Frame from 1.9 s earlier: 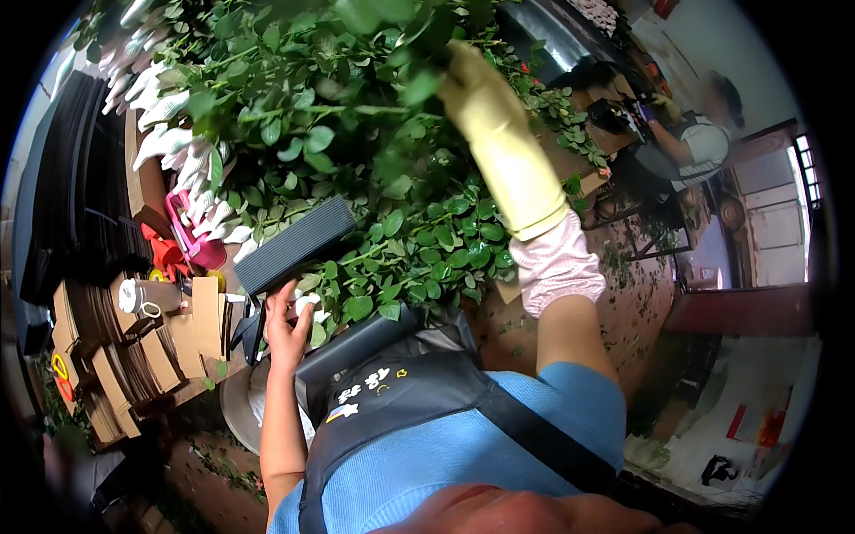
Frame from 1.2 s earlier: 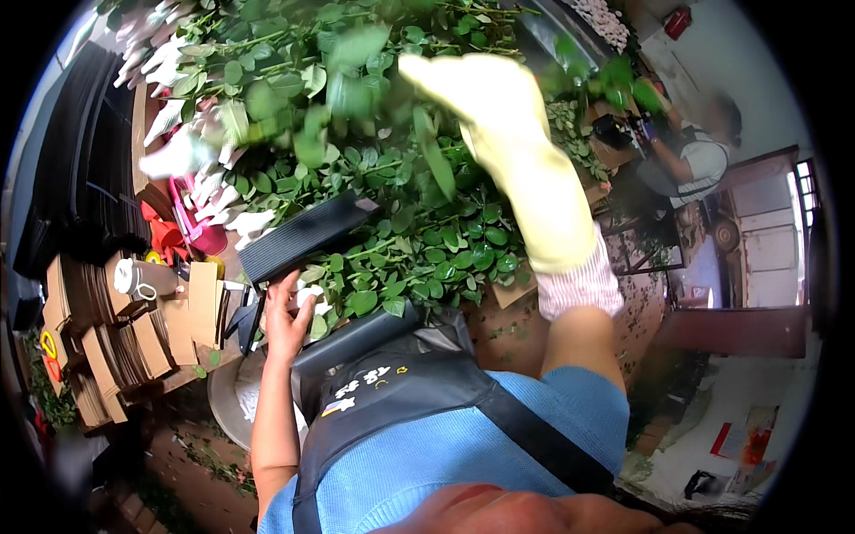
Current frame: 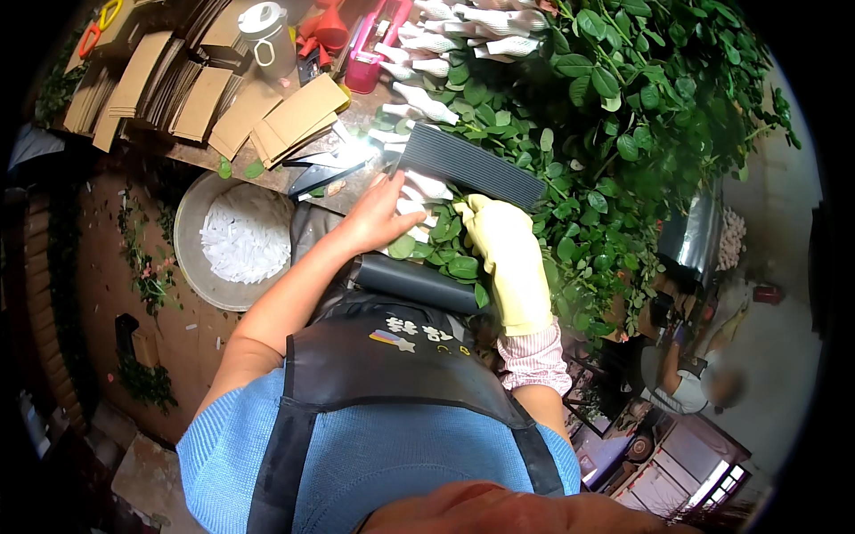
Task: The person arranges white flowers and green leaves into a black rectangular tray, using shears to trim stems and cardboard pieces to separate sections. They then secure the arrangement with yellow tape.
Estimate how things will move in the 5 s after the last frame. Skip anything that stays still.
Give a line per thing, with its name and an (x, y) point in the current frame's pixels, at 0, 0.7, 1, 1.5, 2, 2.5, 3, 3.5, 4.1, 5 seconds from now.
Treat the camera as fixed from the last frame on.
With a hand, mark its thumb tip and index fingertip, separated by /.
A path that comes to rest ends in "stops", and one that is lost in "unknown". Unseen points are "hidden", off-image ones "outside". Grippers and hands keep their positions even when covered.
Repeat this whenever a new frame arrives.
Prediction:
pale leafy rose: (488, 207) (479, 208) (474, 208) (466, 208) (473, 205) (478, 211) stops
white mesh bud sleeve: (425, 184) (383, 184) (371, 189) hidden hidden hidden hidden hidden hidden hidden
white mesh bud sleeve: hidden (410, 210) (410, 210) (401, 207) (395, 201) (357, 216) (322, 232) (345, 269) hidden hidden
left hand: (422, 209)/(410, 186) (401, 184)/(387, 184) (392, 180)/(393, 194) (383, 202)/(365, 200) (361, 178)/(360, 192) (400, 231)/(383, 222) (342, 219)/(334, 219) (379, 226)/(367, 241) (402, 253)/(391, 183) (403, 234)/(403, 196)
right hand: (462, 204)/(470, 212) (449, 213)/(466, 207) (444, 208)/(460, 205) (443, 223)/(457, 202) (444, 221)/(458, 199) (428, 245)/(431, 234) (430, 257)/(440, 253) (423, 256)/(423, 250) (425, 264)/(434, 256) (426, 220)/(433, 214)

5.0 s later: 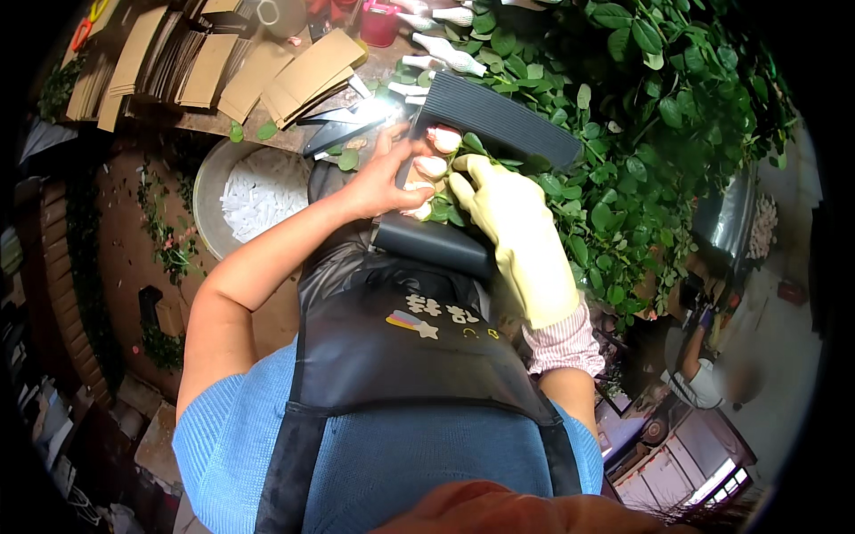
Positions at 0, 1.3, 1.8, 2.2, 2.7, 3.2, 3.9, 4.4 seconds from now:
black corrugated wrapping sheet: (468, 180) (468, 180) (468, 180) (464, 203) (468, 182) stops
pale leafy rose: (508, 171) (499, 166) (488, 166) (493, 160) hidden hidden hidden hidden
left hand: (428, 194)/(428, 153) (433, 162)/(424, 140) (425, 162)/(415, 145) (423, 146)/(410, 128) (413, 135)/(418, 122) (454, 209)/(482, 157) (464, 204)/(493, 164) (465, 201)/(494, 162)
right hand: (452, 179)/(460, 173) (478, 158)/(468, 138) (446, 162)/(450, 148) (510, 287)/(501, 291) (486, 219)/(498, 196) (466, 206)/(486, 203) (318, 77)/(320, 66) (349, 93)/(323, 52)

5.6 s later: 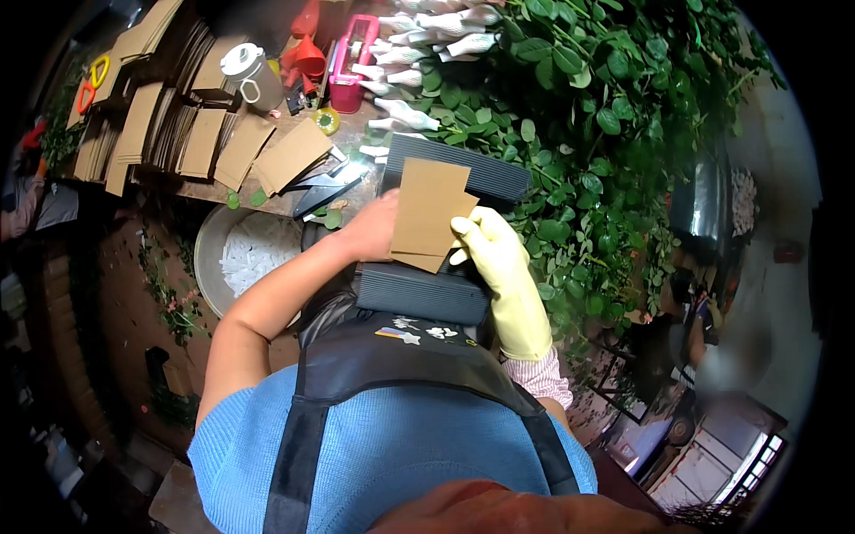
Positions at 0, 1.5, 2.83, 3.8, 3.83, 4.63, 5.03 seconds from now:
brown cardboard piece: (430, 206) (423, 227) (437, 215) stops
brown cardboard piece: (446, 240) (295, 146) stops
pale leafy rose: hidden hidden (477, 267) (500, 286) stops
pale leafy rose: hidden hidden hidden (538, 257) (526, 261) (507, 276) (507, 276)
white mesh bud sleeve: hidden hidden (378, 216) (427, 263) stops
left hand: (417, 236)/(434, 211) (409, 260)/(436, 230) (384, 266)/(407, 201) (389, 263)/(404, 212) (391, 265)/(405, 203) (389, 262)/(405, 237) (409, 246)/(411, 237)
right hand: (458, 219)/(455, 219) (440, 227)/(445, 244) (522, 288)/(518, 288) (562, 255)/(554, 238) (545, 264)/(537, 250) (510, 278)/(510, 250) (603, 90)/(613, 71)

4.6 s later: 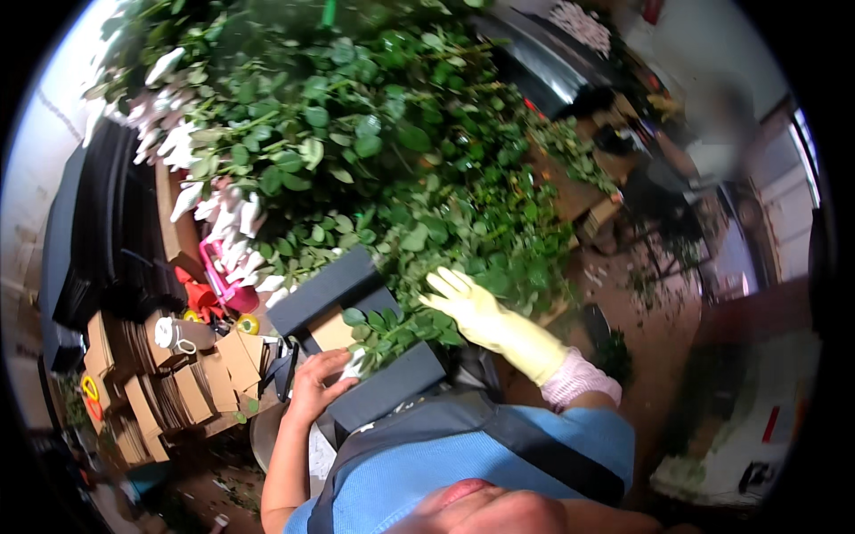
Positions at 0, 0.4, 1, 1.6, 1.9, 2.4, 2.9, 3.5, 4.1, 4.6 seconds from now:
pale leafy rose: hidden (332, 139) (421, 294) (418, 312) (420, 308) (404, 311) stops
pale leafy rose: hidden hidden hidden (394, 247) (385, 235) (406, 280) (407, 292) (397, 292) stops
pale leafy rose: hidden hidden hidden hidden hidden hidden (348, 177) (352, 202) (349, 265) (395, 297)
white mesh bud sleeve: hidden hidden hidden hidden hidden hidden hidden (262, 284) (249, 339) (341, 351)
white mesh bud sleeve: hidden hidden hidden (279, 259) (273, 245) (289, 333) (329, 347) (327, 336) stops
left hand: (354, 382)/(347, 359) (355, 362)/(351, 355) (353, 363)/(332, 334) (345, 365)/(338, 338) (342, 352)/(342, 340) (345, 355)/(329, 335) (344, 357)/(328, 329) (335, 351)/(322, 337) (336, 342)/(327, 329) (343, 332)/(330, 322)
right hand: (448, 312)/(427, 294) (348, 128)/(340, 107) (444, 284)/(431, 276) (448, 257)/(427, 236) (423, 240)/(418, 232) (469, 248)/(454, 243) (457, 250)/(438, 239) (400, 197)/(393, 191) (421, 211)/(387, 202) (427, 273)/(399, 246)

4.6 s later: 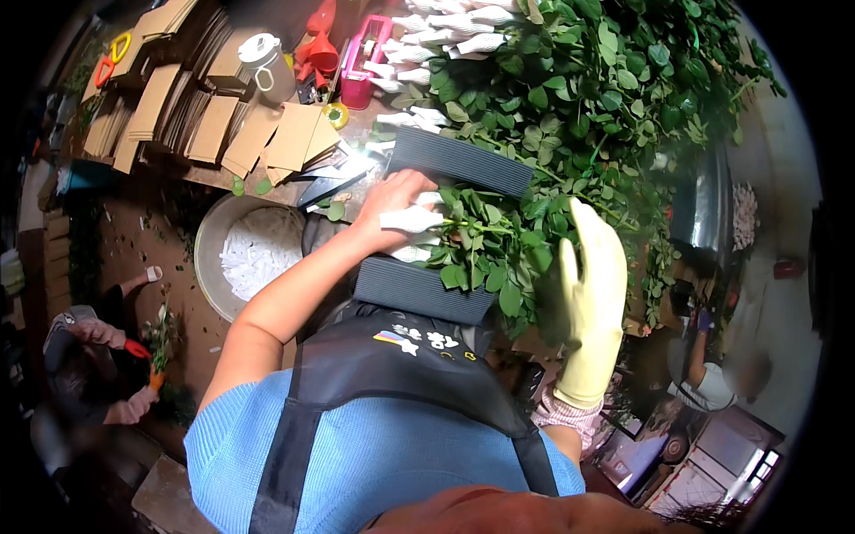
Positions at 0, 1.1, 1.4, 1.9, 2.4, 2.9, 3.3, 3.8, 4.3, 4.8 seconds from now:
pale leafy rose: (494, 216) (494, 216) (486, 215) (485, 212) hidden hidden hidden hidden hidden (469, 211)
pale leafy rose: (501, 230) (491, 205) (494, 201) (490, 203) (483, 214) (472, 223) (469, 220) (484, 208) stops
white mesh bud sleeve: (409, 220) (347, 164) hidden hidden hidden hidden hidden hidden hidden hidden
white mesh bud sleeve: (427, 199) (427, 199) (413, 195) (397, 189) hidden hidden hidden hidden hidden hidden
left hand: (429, 207)/(427, 188) (349, 172)/(352, 180) (410, 203)/(399, 194) (364, 186)/(362, 203) (397, 214)/(385, 211) (371, 193)/(356, 213) (308, 170)/(314, 187) (362, 220)/(352, 217) (367, 216)/(355, 229) (388, 252)/(372, 238)
right hand: (559, 246)/(566, 207) (463, 209)/(472, 211) (452, 207)/(469, 201) (450, 207)/(466, 201) (441, 228)/(461, 213) (431, 208)/(439, 204) (426, 203)/(432, 204) (432, 243)/(440, 234) (459, 263)/(462, 242) (434, 257)/(443, 245)

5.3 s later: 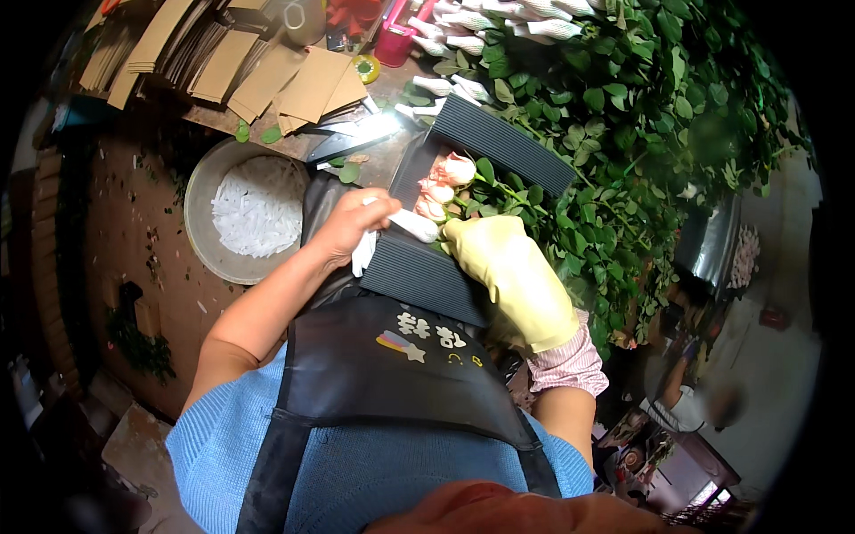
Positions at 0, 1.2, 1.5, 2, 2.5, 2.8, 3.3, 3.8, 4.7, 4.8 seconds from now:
brown cardboard piece: (313, 84) (313, 84) (313, 84) (313, 84) (313, 84) (313, 84) (313, 84) (313, 84) (466, 214) (457, 207)
left hand: (386, 198)/(385, 207) (423, 239)/(434, 174) (428, 224)/(430, 174) (439, 215)/(428, 187) (439, 210)/(432, 178) (446, 205)/(444, 158) (443, 189)/(434, 169) (432, 175)/(426, 156) (412, 177)/(419, 148) (421, 172)/(431, 147)
right hand: (451, 243)/(457, 237) (444, 228)/(454, 224) (457, 213)/(470, 209) (458, 218)/(466, 212) (463, 189)/(470, 189) (463, 192)/(474, 187) (473, 196)/(475, 159) (477, 194)/(476, 159) (496, 202)/(475, 202) (486, 194)/(471, 200)

